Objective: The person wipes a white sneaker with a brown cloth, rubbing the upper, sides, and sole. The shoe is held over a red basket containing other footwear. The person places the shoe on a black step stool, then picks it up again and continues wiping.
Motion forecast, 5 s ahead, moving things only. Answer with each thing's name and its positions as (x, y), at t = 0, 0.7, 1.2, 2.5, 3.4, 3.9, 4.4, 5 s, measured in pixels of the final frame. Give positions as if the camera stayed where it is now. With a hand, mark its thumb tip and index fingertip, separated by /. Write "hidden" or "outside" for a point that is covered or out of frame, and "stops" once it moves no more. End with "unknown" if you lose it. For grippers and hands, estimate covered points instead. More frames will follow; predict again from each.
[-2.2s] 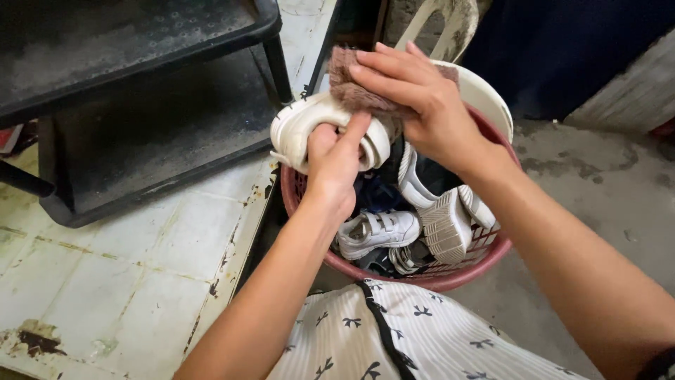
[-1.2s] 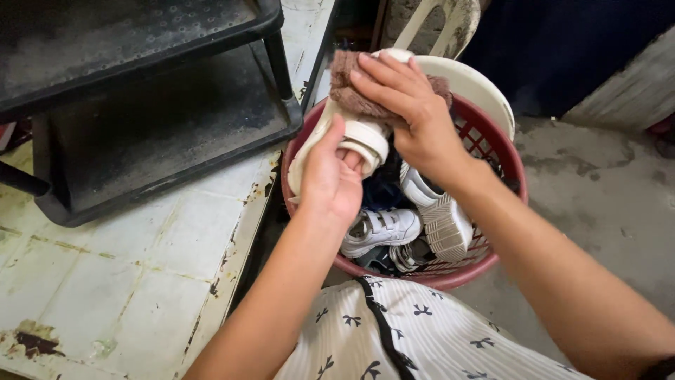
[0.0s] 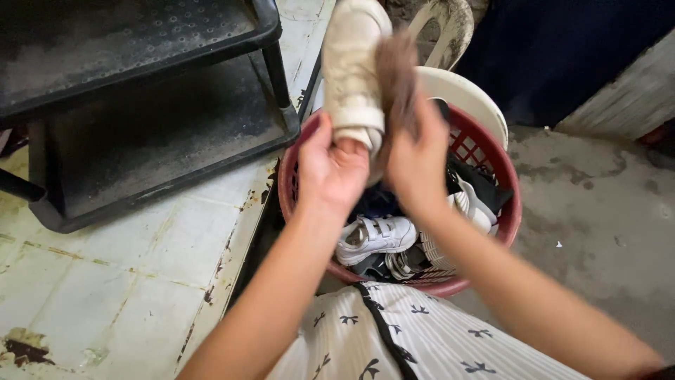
white strap sneaker: (354, 82) (350, 78) (367, 96) (345, 110) (305, 113) (316, 137) (325, 157) (335, 122)
brown cloth: (397, 87) (384, 137) (407, 128) (430, 88) (328, 154) (321, 143) (342, 135) (314, 170)
left hand: (323, 115)/(338, 102) (316, 107)/(328, 99) (338, 121)/(350, 108) (322, 117)/(335, 108) (387, 169)/(381, 146) (381, 180)/(380, 171) (360, 186)/(360, 173) (373, 192)/(376, 168)
right hand: (394, 114)/(403, 65) (381, 147)/(379, 122) (398, 141)/(403, 111) (435, 114)/(428, 56) (370, 155)/(308, 144) (372, 175)/(314, 131) (393, 162)/(337, 122) (350, 183)/(292, 168)

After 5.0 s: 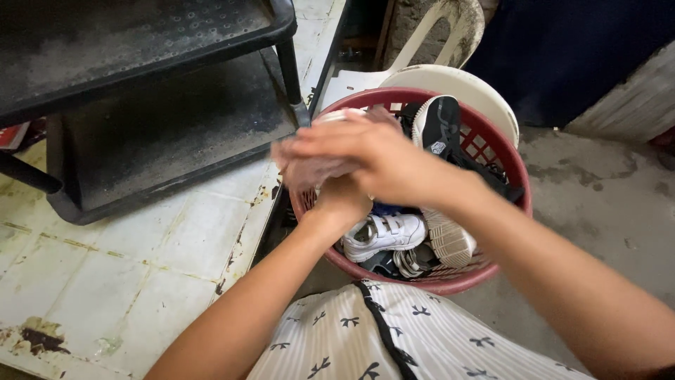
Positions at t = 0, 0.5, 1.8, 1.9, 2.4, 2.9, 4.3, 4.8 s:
white strap sneaker: (337, 116) (384, 128) (352, 105) (333, 122) (339, 122) (340, 104) (371, 71) (369, 84)
brown cloth: (316, 160) (350, 141) (405, 95) (355, 96) (400, 102) (442, 98) (489, 59) (393, 101)
left hand: (375, 186)/(378, 162) (385, 189)/(390, 165) (384, 148)/(378, 143) (385, 155)/(380, 138) (389, 142)/(374, 144) (358, 115)/(358, 109) (325, 81)/(343, 73) (335, 113)/(357, 98)
right hand: (351, 174)/(294, 158) (337, 189)/(305, 185) (421, 124)/(404, 74) (396, 129)/(358, 67) (425, 130)/(398, 90) (472, 129)/(445, 87) (482, 88)/(494, 37) (403, 140)/(405, 86)

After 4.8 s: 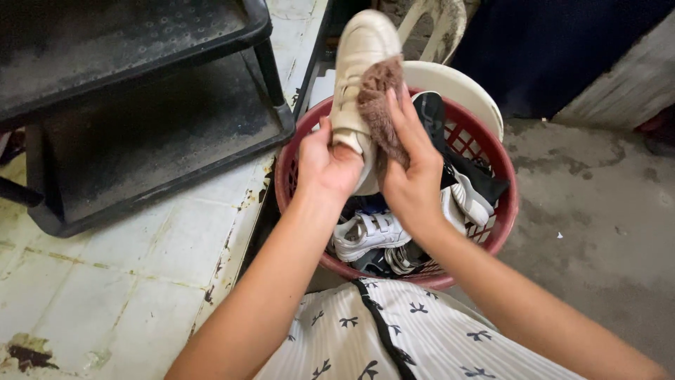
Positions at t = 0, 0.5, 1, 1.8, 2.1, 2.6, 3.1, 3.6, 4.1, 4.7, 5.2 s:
white strap sneaker: (356, 87) (351, 62) (351, 53) (356, 50) (356, 55) (354, 64) (343, 83) (353, 84) (364, 78) (331, 116) (343, 130)
brown cloth: (380, 106) (378, 105) (380, 95) (380, 156) (379, 142) (384, 78) (382, 70) (407, 66) (348, 128) (361, 98) (398, 104)
left hand: (323, 117)/(345, 101) (312, 90)/(334, 78) (319, 84)/(339, 70) (358, 64)/(368, 77) (335, 58)/(357, 78) (370, 81)/(370, 74) (318, 88)/(356, 80) (338, 71)/(343, 63) (329, 83)/(347, 74) (316, 114)/(322, 98) (329, 132)/(340, 113)
right hand: (392, 144)/(391, 90) (394, 149)/(382, 91) (397, 133)/(390, 70) (389, 146)/(385, 121) (382, 135)/(380, 112) (397, 106)/(393, 56) (411, 104)/(389, 55) (426, 135)/(411, 76) (395, 167)/(364, 119) (389, 156)/(364, 106) (400, 154)/(390, 108)

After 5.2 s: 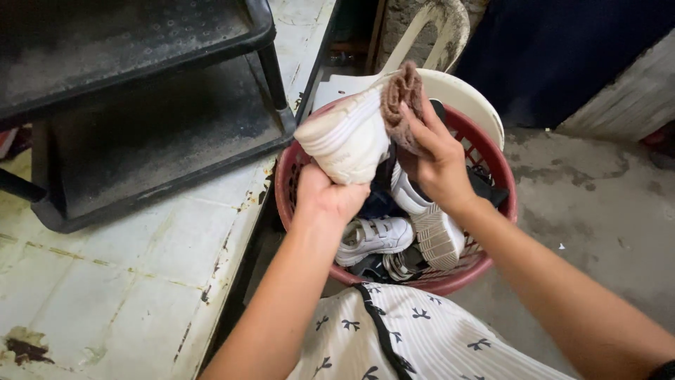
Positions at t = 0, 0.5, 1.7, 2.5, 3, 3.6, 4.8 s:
white strap sneaker: (346, 132) (337, 127) (347, 139) (350, 130) (351, 136) (381, 112) (332, 108)
brown cloth: (401, 108) (385, 91) (442, 96) (376, 84) (379, 90) (439, 50) (377, 173)
left hand: (332, 134)/(343, 115) (325, 132)/(336, 119) (305, 136)/(335, 132) (355, 178)/(355, 169) (345, 190)/(363, 175) (358, 179)/(373, 163) (344, 177)/(348, 167)
right hand: (401, 157)/(393, 111) (393, 148)/(383, 104) (445, 111)/(439, 78) (409, 103)/(374, 80) (403, 109)/(373, 92) (463, 90)/(441, 47) (384, 104)/(358, 105)

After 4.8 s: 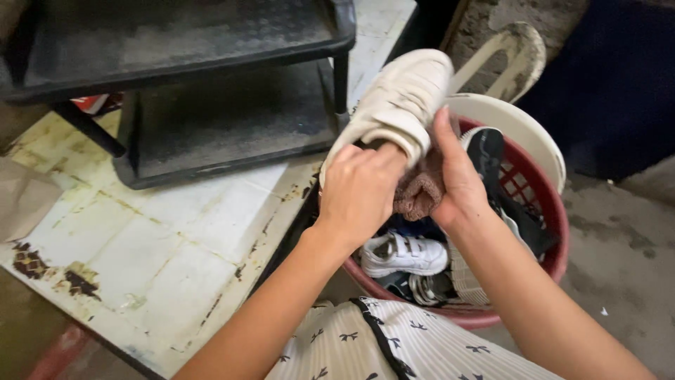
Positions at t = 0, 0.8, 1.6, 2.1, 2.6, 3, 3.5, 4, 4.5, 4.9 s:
white strap sneaker: (394, 110) (225, 33) outside outside outside outside outside outside hidden hidden
brown cloth: (424, 179) (314, 99) (242, 79) (215, 57) (177, 6) (189, 13) (202, 15) (296, 76) (497, 172) (575, 220)
left hand: (394, 176)/(399, 168) (249, 141)/(170, 85) outside outside outside outside outside (243, 33)/(235, 24) (443, 164)/(438, 155) (476, 254)/(466, 258)
right hand: (446, 114)/(418, 112) (295, 15)/(281, 29) (227, 30)/(219, 45) (200, 13)/(197, 26) outside outside outside (306, 35)/(291, 36) (532, 147)/(511, 143) (617, 203)/(595, 191)

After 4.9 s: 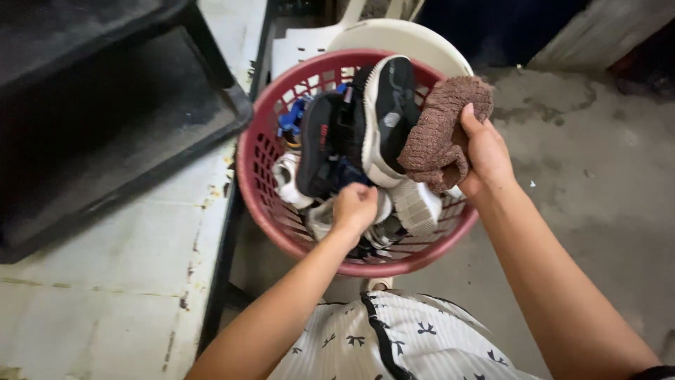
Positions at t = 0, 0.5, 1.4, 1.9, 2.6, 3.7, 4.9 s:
brown cloth: (443, 132) (440, 152) (430, 135) (353, 119) (353, 98) (271, 49) (226, 94)
white strap sneaker: (416, 207) (384, 182) (352, 164) (290, 113) (291, 93) (225, 92) (221, 115)
left hand: (375, 189)/(370, 194) (407, 197)/(357, 199) (310, 171)/(339, 181) (244, 141)/(290, 146) (240, 127)/(260, 133) (296, 109)/(290, 94) (291, 146)/(293, 128)
right hand: (471, 105)/(454, 98) (466, 124)/(450, 125) (455, 108)/(440, 101) (339, 82)/(350, 79) (319, 82)/(347, 66) (293, 73)/(255, 53) (258, 109)/(171, 108)

